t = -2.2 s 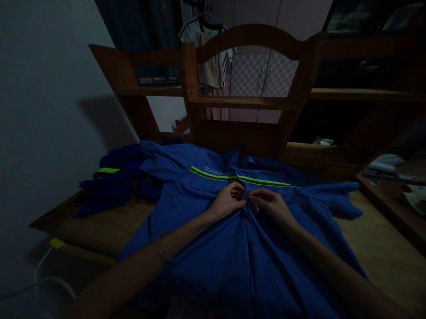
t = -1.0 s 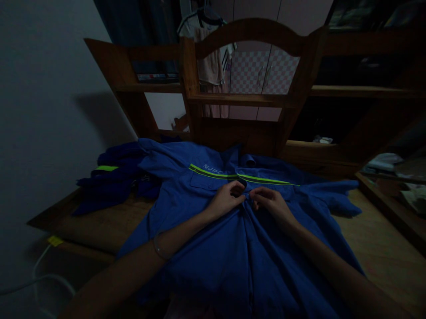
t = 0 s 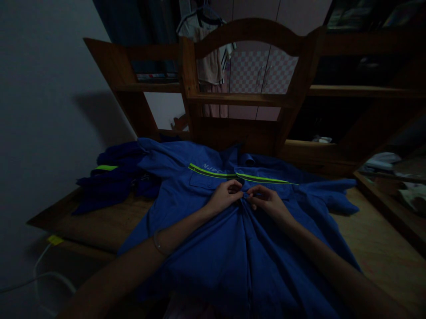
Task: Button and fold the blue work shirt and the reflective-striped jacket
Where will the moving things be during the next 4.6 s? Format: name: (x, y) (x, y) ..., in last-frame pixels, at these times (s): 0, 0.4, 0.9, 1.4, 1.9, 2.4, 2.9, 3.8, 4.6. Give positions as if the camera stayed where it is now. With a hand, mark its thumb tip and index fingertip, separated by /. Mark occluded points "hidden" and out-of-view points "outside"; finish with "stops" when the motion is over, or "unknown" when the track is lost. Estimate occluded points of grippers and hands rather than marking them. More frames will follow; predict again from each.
blue work shirt: (241, 218) (241, 217) (241, 218) (241, 218) (241, 218) (244, 222) (243, 230) (247, 213) (249, 210)
left hand: (245, 194)/(244, 190) (246, 193)/(244, 189) (244, 190)/(244, 189) (243, 188)/(242, 188) (243, 189)/(240, 187) (230, 189)/(225, 181) (173, 187)/(172, 180) (192, 165)/(193, 151) (247, 218)/(246, 209)
right hand: (249, 198)/(249, 194) (249, 197)/(249, 194) (248, 196)/(249, 194) (248, 197)/(249, 194) (248, 196)/(249, 194) (276, 190)/(280, 184) (326, 215)/(328, 219) (311, 175)/(311, 171) (260, 208)/(262, 202)

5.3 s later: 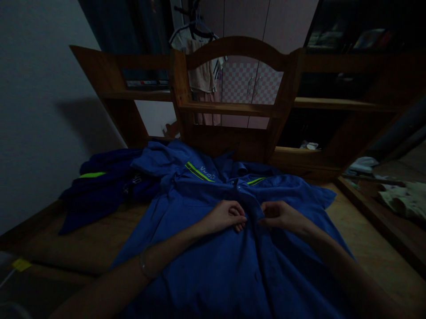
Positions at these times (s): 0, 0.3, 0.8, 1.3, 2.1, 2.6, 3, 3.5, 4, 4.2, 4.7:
left hand: (249, 220)/(246, 218) (250, 220)/(245, 218) (248, 220)/(245, 217) (246, 223)/(245, 217) (246, 214)/(245, 211) (248, 214)/(247, 210) (250, 211)/(245, 211) (246, 213)/(242, 207) (246, 214)/(242, 205) (246, 213)/(242, 205) (249, 220)/(244, 208)
right hand: (260, 225)/(262, 219) (256, 212)/(260, 213) (255, 219)/(258, 219) (249, 221)/(249, 224) (252, 214)/(247, 212) (253, 211)/(251, 210) (249, 217)/(249, 214) (248, 218)/(246, 213) (247, 219)/(248, 211) (248, 218)/(249, 211) (249, 213)/(250, 215)

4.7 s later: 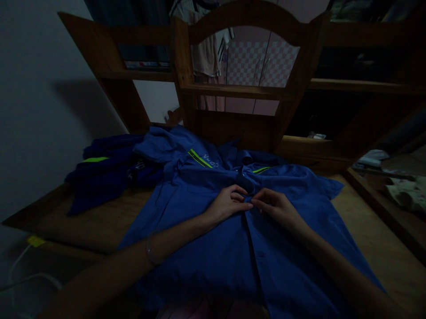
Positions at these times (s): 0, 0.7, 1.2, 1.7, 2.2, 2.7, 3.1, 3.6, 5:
left hand: (254, 208)/(248, 196) (252, 209)/(249, 196) (252, 205)/(253, 199) (252, 204)/(250, 200) (252, 205)/(250, 200) (251, 201)/(249, 198) (248, 198)/(249, 198) (249, 196)/(249, 198) (250, 205)/(248, 197)
right hand: (254, 201)/(255, 202) (255, 200)/(254, 203) (255, 199)/(255, 202) (256, 201)/(255, 202) (253, 207)/(255, 203) stops

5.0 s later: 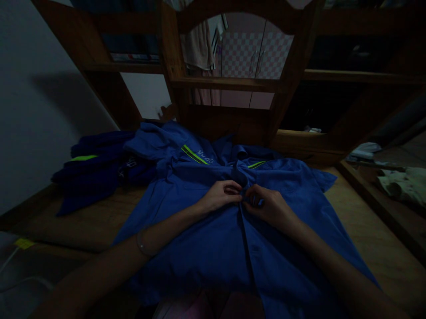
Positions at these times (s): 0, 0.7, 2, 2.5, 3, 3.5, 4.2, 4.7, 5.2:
blue work shirt: (240, 211) (240, 211) (241, 216) (242, 221) (235, 190) (237, 195) stops
left hand: (244, 200)/(243, 192) (247, 200)/(244, 193) (196, 182)/(189, 169) (162, 185)/(161, 186) (168, 136)/(170, 133) (240, 184)/(239, 187) (245, 186)/(242, 184) (243, 180)/(241, 181) (245, 179)/(247, 176)
right hand: (248, 204)/(245, 198) (252, 204)/(249, 198) (315, 200)/(322, 198) (332, 204)/(332, 205) unknown

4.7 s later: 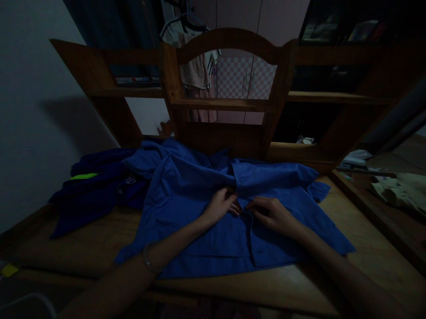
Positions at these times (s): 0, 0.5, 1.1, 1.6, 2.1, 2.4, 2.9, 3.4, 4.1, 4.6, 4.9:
left hand: (240, 194)/(238, 194) (242, 193)/(243, 190) (241, 206)/(244, 201) (242, 207)/(243, 205) (245, 208)/(248, 207) (243, 207)/(246, 205) (241, 205)/(245, 203) (243, 205)/(247, 204) (245, 201)/(244, 200) (241, 197)/(242, 199) (240, 201)/(243, 201)
right hand: (255, 212)/(246, 211) (255, 203)/(251, 198) (257, 196)/(257, 196) (252, 203)/(250, 200) (255, 198)/(257, 198) (252, 207)/(251, 203) (252, 205)/(248, 204) (251, 207)/(250, 204) (249, 202)/(248, 202) (248, 206)/(244, 206) (251, 212)/(241, 204)

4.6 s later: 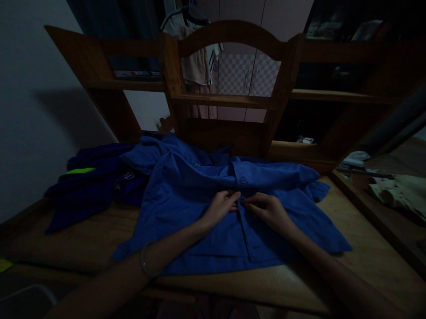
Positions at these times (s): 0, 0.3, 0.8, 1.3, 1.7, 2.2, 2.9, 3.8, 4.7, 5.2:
left hand: (241, 195)/(241, 197) (240, 198)/(243, 199) (241, 198)/(245, 195) (239, 205)/(246, 200) (240, 204)/(245, 203) (240, 200)/(246, 201) (247, 198)/(242, 195) (244, 200)/(240, 196) (244, 201)/(241, 196) (244, 205)/(246, 198)
right hand: (248, 204)/(244, 203) (251, 209)/(241, 202) (252, 208)/(243, 197) (258, 198)/(253, 189) (256, 200)/(252, 201) (252, 203)/(249, 202) (251, 202)/(249, 200) (249, 201)/(248, 198) (249, 203)/(250, 201) (253, 205)/(251, 208)

